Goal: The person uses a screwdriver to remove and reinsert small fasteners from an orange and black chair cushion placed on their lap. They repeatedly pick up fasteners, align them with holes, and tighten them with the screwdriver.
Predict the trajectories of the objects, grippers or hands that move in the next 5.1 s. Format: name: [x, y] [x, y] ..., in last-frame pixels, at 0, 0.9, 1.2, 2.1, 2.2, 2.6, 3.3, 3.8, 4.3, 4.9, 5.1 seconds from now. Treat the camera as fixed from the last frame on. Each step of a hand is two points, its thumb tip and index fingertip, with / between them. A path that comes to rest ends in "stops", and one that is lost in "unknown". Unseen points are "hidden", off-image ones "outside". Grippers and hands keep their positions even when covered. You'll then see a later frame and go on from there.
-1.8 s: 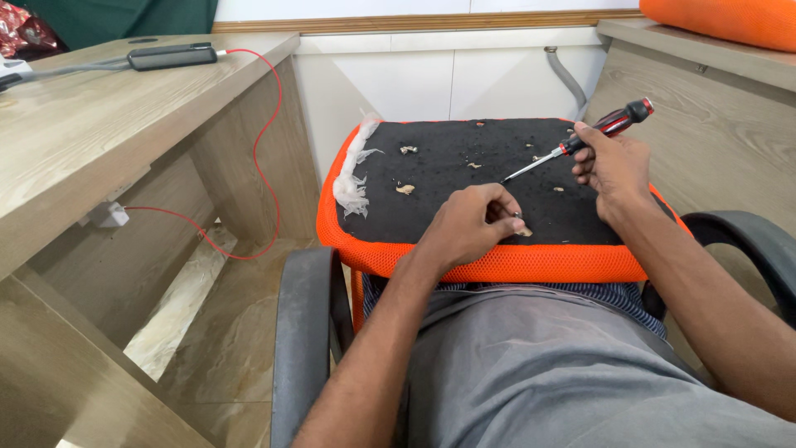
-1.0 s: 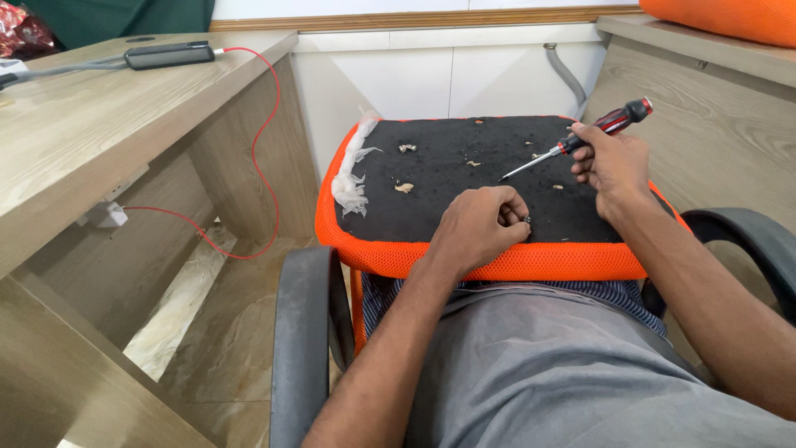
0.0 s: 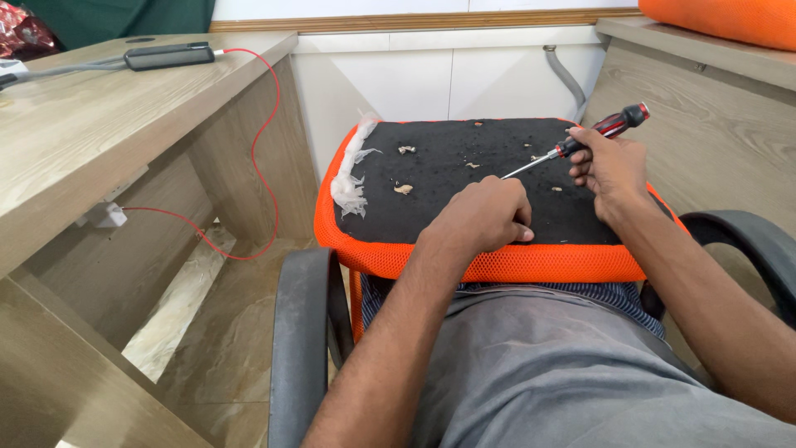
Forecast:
red and black screwdriver: [575, 143] [572, 144] [572, 143] [572, 143] [572, 144] [570, 144] [574, 125] [567, 126] [558, 129] [552, 129] [551, 128]
left hand: [525, 237]/[522, 230] [526, 236]/[535, 212] [534, 234]/[517, 226] [523, 226]/[523, 220] [524, 225]/[532, 220] [520, 226]/[549, 214] [527, 200]/[529, 191] [527, 211]/[527, 203] [523, 211]/[523, 205] [461, 160]/[476, 171] [500, 154]/[495, 192]
right hand: [574, 132]/[578, 144] [572, 133]/[576, 145] [573, 132]/[575, 145] [572, 132]/[576, 144] [573, 132]/[576, 144] [571, 133]/[573, 145] [569, 96]/[566, 121] [554, 105]/[558, 126] [547, 108]/[550, 124] [539, 107]/[542, 121] [539, 105]/[542, 122]

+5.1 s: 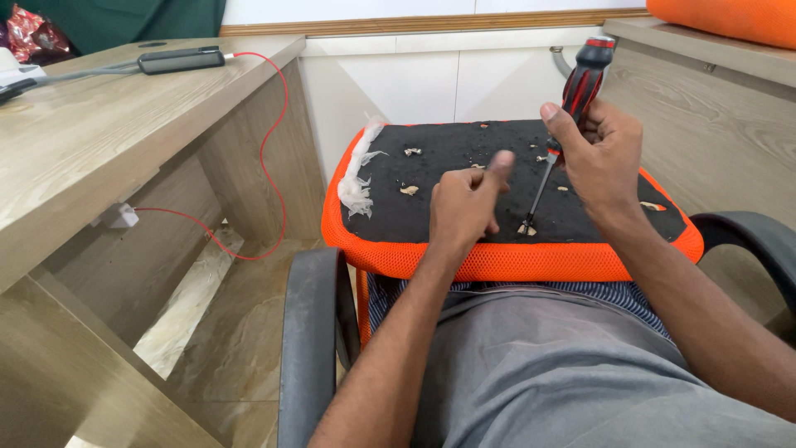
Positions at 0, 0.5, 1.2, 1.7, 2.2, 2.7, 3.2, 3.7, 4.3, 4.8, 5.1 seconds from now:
left hand: [509, 157]/[504, 195] [543, 196]/[531, 195] [545, 199]/[536, 195] [493, 178]/[515, 165] [451, 144]/[481, 163] [454, 140]/[487, 182] [455, 143]/[490, 180] [465, 140]/[489, 183] [549, 203]/[530, 194] [539, 202]/[532, 198] [550, 201]/[530, 198]
right hand: [548, 108]/[552, 126] [581, 105]/[535, 115] [577, 114]/[539, 117] [569, 113]/[547, 117] [570, 113]/[553, 118] [577, 112]/[545, 107] [585, 108]/[541, 104] [574, 114]/[554, 113] [577, 116]/[545, 111] [573, 115]/[542, 119] [569, 118]/[554, 126]

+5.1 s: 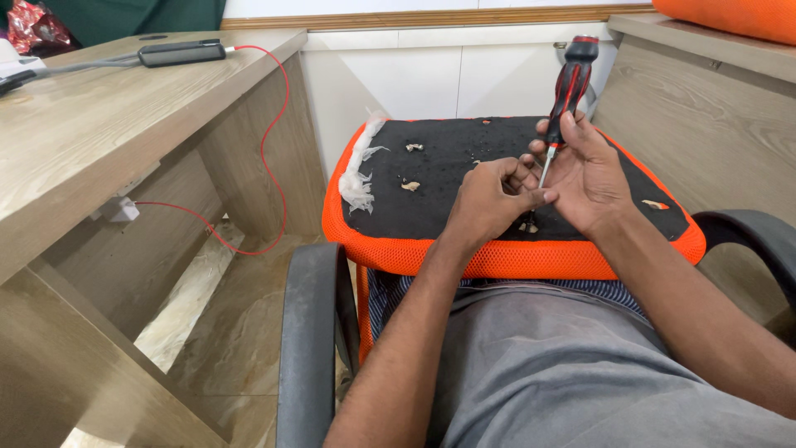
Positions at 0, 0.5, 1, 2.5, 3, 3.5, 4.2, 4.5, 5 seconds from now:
left hand: [552, 196]/[532, 193] [541, 193]/[534, 193] [539, 195]/[531, 193] [538, 188]/[540, 191] [538, 201]/[534, 193] [546, 193]/[534, 192] stops
right hand: [572, 112]/[557, 120] [575, 110]/[550, 110] [572, 110]/[535, 115] [559, 120]/[534, 120] [578, 107]/[536, 111] [581, 109]/[556, 121] [566, 114]/[550, 120] [574, 111]/[540, 113] [565, 118]/[533, 113]

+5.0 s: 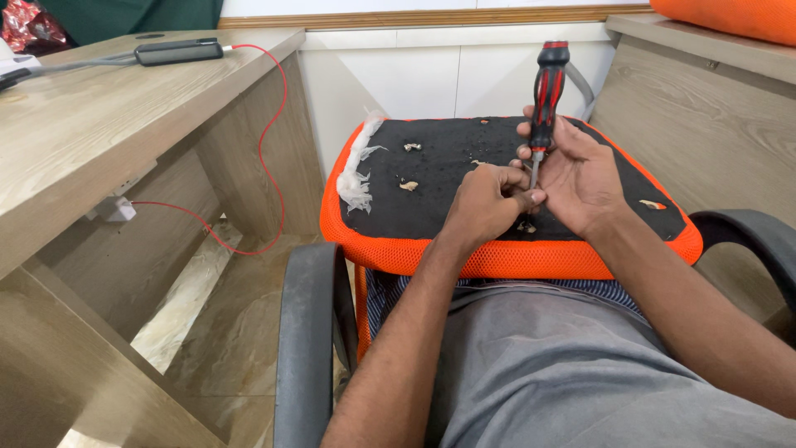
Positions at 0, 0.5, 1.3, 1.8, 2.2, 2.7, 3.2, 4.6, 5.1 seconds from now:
right hand: [564, 117]/[532, 112] [567, 113]/[527, 118] [566, 110]/[527, 117] [550, 126]/[536, 121] [563, 114]/[519, 120] [547, 127]/[547, 125] [553, 120]/[518, 122] [552, 120]/[531, 125] [548, 126]/[532, 126]

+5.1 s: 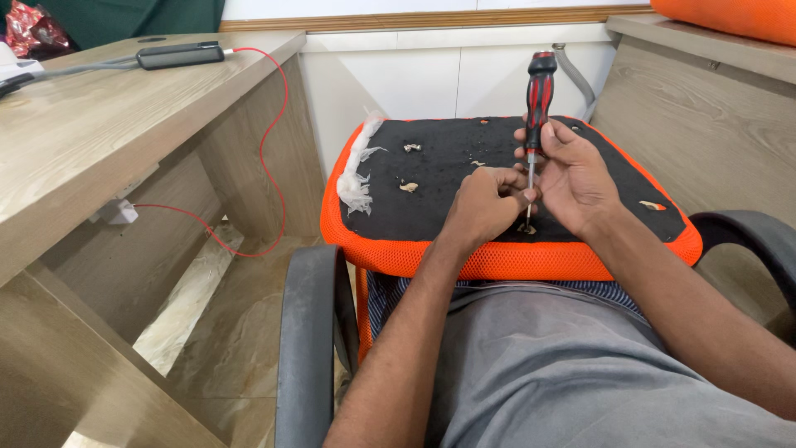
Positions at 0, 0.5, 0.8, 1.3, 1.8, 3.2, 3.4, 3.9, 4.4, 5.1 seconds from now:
red and black screwdriver: [534, 138] [537, 143] [539, 143] [541, 144] [540, 146] [549, 147] [548, 147] [557, 141] [550, 140] [545, 140]
left hand: [533, 192]/[533, 196] [535, 203]/[527, 202] [534, 200]/[532, 207] [540, 205]/[525, 204] [531, 206]/[530, 209] [538, 208]/[531, 210] [538, 206]/[537, 208] [549, 208]/[526, 205] [542, 204]/[525, 205] [539, 202]/[530, 202]
right hand: [547, 126]/[531, 126] [551, 126]/[531, 127] [560, 121]/[537, 129] [555, 126]/[533, 126] [562, 127]/[539, 133] [583, 119]/[535, 116] [570, 125]/[542, 120] [572, 127]/[549, 133] [574, 120]/[544, 122] [564, 124]/[535, 118]

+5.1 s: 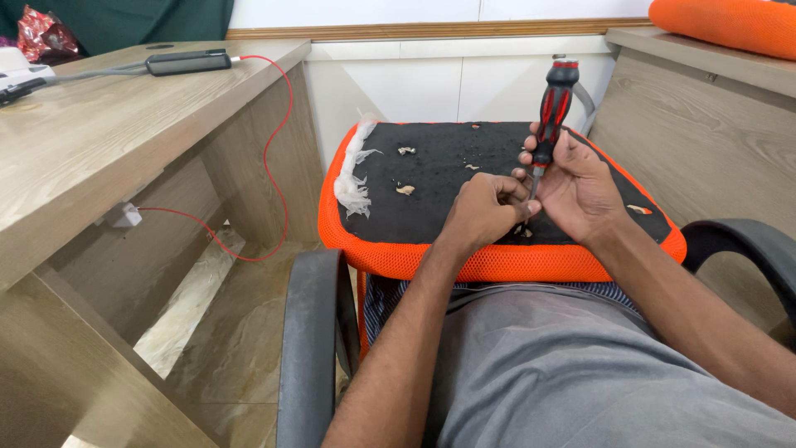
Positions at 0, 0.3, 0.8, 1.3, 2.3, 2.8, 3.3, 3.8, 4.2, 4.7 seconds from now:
red and black screwdriver: [545, 147] [545, 147] [542, 144] [546, 143] [542, 144] [537, 143] [544, 145] [581, 126] [537, 159] [513, 189]
left hand: [538, 208]/[530, 207] [541, 208]/[532, 208] [537, 205]/[532, 210] [535, 204]/[533, 205] [535, 205]/[534, 209] [531, 202]/[531, 207] [534, 204]/[535, 208] [518, 185]/[509, 177] [505, 189]/[507, 186] [537, 212]/[523, 184]
right hand: [563, 132]/[535, 126] [566, 136]/[532, 130] [551, 129]/[530, 126] [551, 122]/[534, 120] [542, 132]/[530, 124] [543, 123]/[524, 123] [536, 130]/[527, 130] [589, 104]/[572, 99] [549, 175]/[541, 147] [545, 182]/[535, 176]

